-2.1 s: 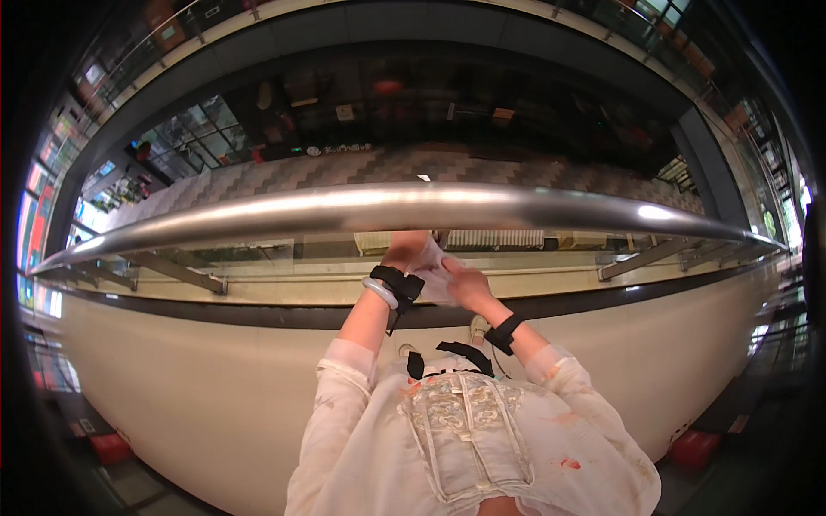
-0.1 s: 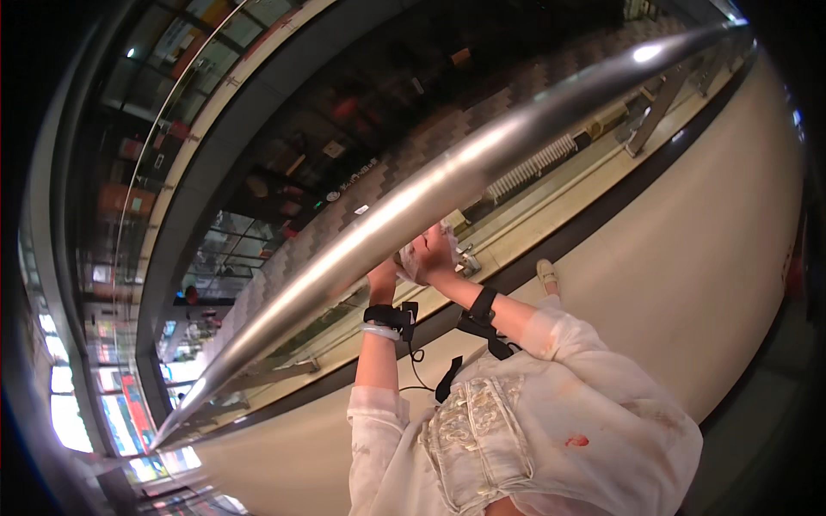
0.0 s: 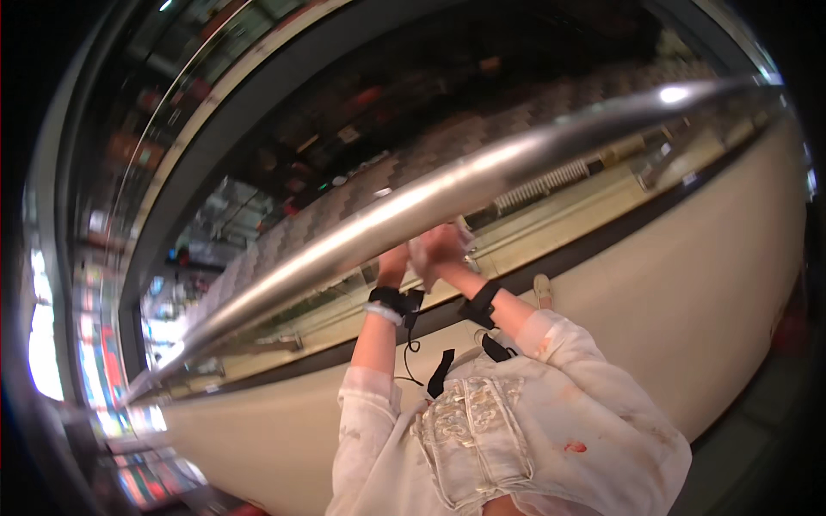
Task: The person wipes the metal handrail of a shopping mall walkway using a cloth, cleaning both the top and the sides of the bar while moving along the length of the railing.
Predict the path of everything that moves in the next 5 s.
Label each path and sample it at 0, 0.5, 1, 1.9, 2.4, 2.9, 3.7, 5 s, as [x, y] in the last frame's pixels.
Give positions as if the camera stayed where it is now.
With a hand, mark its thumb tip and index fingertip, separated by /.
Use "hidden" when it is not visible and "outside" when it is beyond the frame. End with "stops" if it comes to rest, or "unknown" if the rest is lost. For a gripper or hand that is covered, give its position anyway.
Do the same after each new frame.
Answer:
pale pink cloth: [422, 263] [424, 255] [427, 247] [468, 284] [436, 291] [431, 290] [436, 291] [427, 272]
left hand: [407, 233]/[404, 225] [435, 198]/[431, 183] [427, 196]/[426, 191] [424, 252]/[421, 242] [402, 299]/[399, 290] [406, 295]/[403, 286] [396, 271]/[391, 262] [331, 272]/[330, 253]
right hand: [426, 235]/[432, 231] [450, 192]/[450, 179] [451, 203]/[448, 185] [479, 281]/[471, 262] [445, 266]/[454, 235] [442, 262]/[449, 245] [439, 258]/[443, 240] [479, 258]/[482, 232]

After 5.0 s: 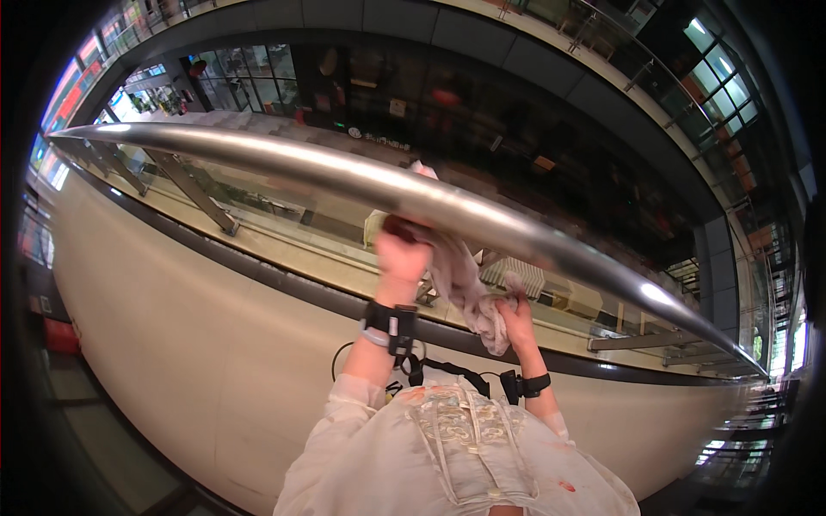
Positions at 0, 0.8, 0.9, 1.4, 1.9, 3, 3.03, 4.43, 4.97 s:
pale pink cloth: [462, 284] [414, 266] [406, 273] [276, 256] [169, 255] [132, 214] [132, 214] [163, 187] [149, 187]
left hand: [391, 217]/[405, 201] [253, 181]/[288, 153] [268, 181]/[289, 161] [204, 224]/[210, 206] [129, 273]/[131, 260] [106, 205]/[110, 200] [106, 203]/[111, 198] [163, 158]/[166, 157] [143, 160]/[146, 153]
right hand: [498, 303]/[508, 285] [471, 288]/[476, 262] [461, 285]/[467, 259] [329, 193]/[314, 192] [201, 150]/[192, 153] [148, 159]/[156, 160] [149, 158]/[158, 159] [173, 168]/[184, 158] [167, 166]/[172, 161]

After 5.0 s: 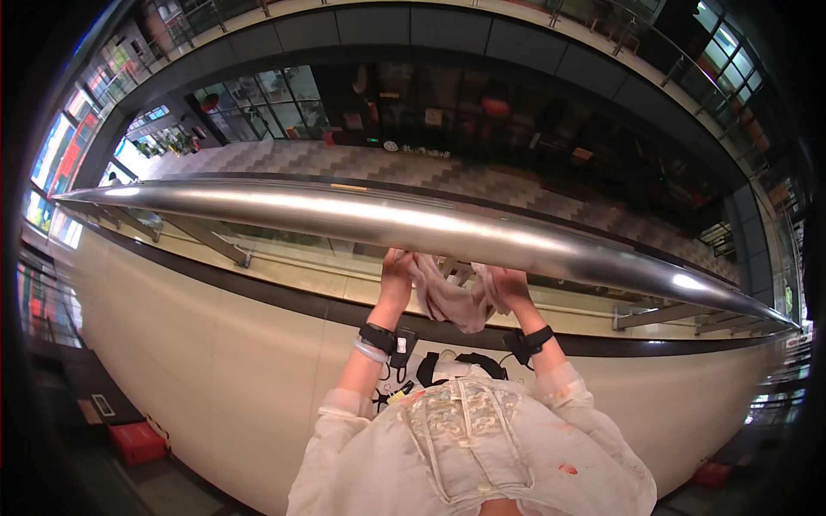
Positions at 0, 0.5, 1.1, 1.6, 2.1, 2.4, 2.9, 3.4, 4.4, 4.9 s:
pale pink cloth: [458, 301] [480, 285] [486, 283] [496, 292] [494, 291] [490, 291] [492, 285] [476, 283] [474, 285] [468, 289]
left hand: [417, 257]/[419, 245] [467, 258]/[462, 246] [473, 253]/[469, 246] [470, 262]/[466, 257] [459, 252]/[458, 245] [470, 254]/[467, 246] [464, 253]/[464, 241] [457, 252]/[460, 258] [471, 256]/[470, 250] [479, 237]/[480, 218]
right hand: [489, 268]/[489, 259] [487, 263]/[487, 255] [489, 261]/[487, 251] [486, 273]/[487, 255] [488, 258]/[484, 249] [488, 256]/[486, 246] [486, 253]/[486, 242] [485, 252]/[487, 240] [487, 268]/[489, 253] [490, 277]/[492, 266]

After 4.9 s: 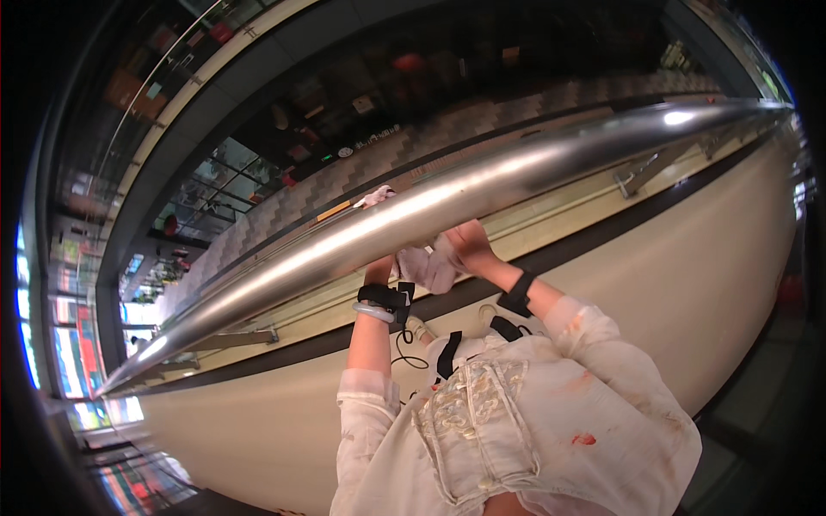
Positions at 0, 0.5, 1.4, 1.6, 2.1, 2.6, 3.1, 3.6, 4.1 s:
pale pink cloth: [426, 264] [417, 263] [414, 264] [401, 259] [409, 277] [423, 278] [427, 265] [437, 265] [457, 283]
left hand: [401, 213]/[392, 195] [394, 218]/[386, 202] [395, 217]/[388, 201] [396, 219]/[390, 202] [392, 229]/[387, 215] [393, 237]/[385, 226] [392, 233]/[385, 218] [394, 240]/[388, 234] [429, 254]/[423, 250]
right hand: [445, 238]/[441, 226] [427, 245]/[423, 232] [421, 240]/[425, 234] [400, 250]/[408, 242] [405, 262]/[405, 255] [424, 258]/[423, 239] [430, 237]/[436, 227] [450, 238]/[453, 230] [450, 260]/[443, 238]

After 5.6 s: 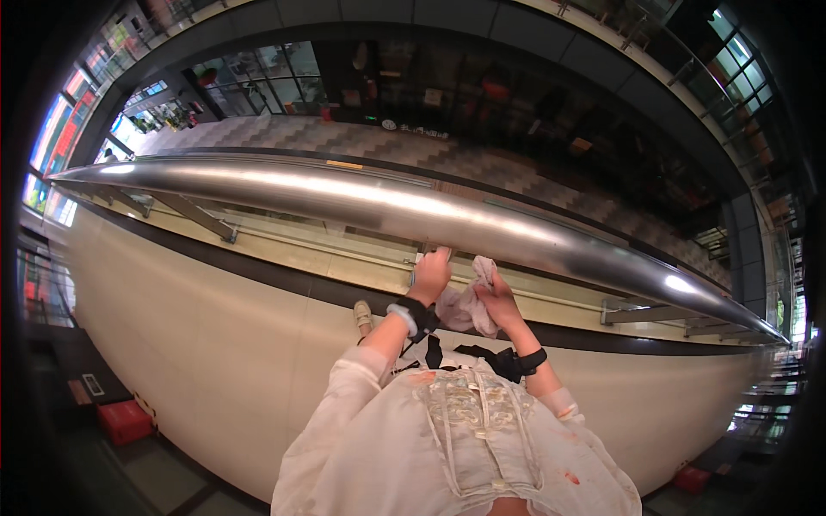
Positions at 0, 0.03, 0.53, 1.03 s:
pale pink cloth: [465, 306] [463, 306] [462, 287] [464, 289]
left hand: [442, 260]/[442, 255] [441, 266]/[442, 258] [442, 237]/[439, 231] [443, 237]/[441, 228]

